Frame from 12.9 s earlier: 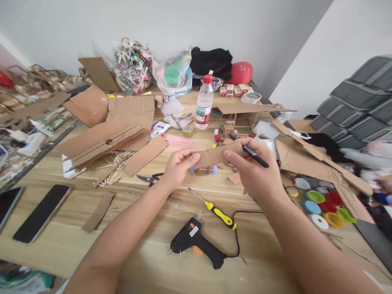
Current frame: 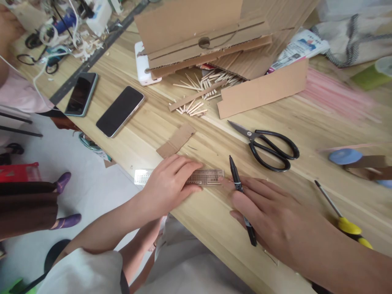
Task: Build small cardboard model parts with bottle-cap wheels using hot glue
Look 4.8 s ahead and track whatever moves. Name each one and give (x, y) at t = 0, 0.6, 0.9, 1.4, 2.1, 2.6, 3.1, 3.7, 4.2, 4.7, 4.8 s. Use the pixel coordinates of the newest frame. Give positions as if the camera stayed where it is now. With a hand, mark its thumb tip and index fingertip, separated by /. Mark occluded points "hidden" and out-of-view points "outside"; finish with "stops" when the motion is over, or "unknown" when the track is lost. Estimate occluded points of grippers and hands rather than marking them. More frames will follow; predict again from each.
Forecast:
black marker pen: (242, 199) (242, 199) (242, 198) (273, 182) (243, 169) (281, 166) (226, 171) hidden hidden hidden hidden
small cardboard strip: (202, 176) (203, 177) (202, 177) (205, 180) (205, 180) (205, 179) (200, 176) (360, 231) outside outside outside
clear plastic ruler: (179, 177) (179, 179) (179, 179) (181, 179) (181, 190) (182, 189) (151, 148) (225, 151) (236, 152) stops
left hand: (205, 184)/(203, 169) (203, 185)/(202, 178) (202, 186)/(202, 179) (200, 186)/(200, 183) (202, 196)/(200, 193) (201, 197)/(199, 195) (166, 145)/(167, 138) (268, 154)/(266, 151) outside outside outside
right hand: (243, 200)/(223, 202) (245, 198)/(229, 207) (237, 200)/(225, 206) (240, 176)/(224, 176) (212, 165)/(217, 181) (231, 157)/(224, 164) (226, 181)/(219, 184) outside unknown

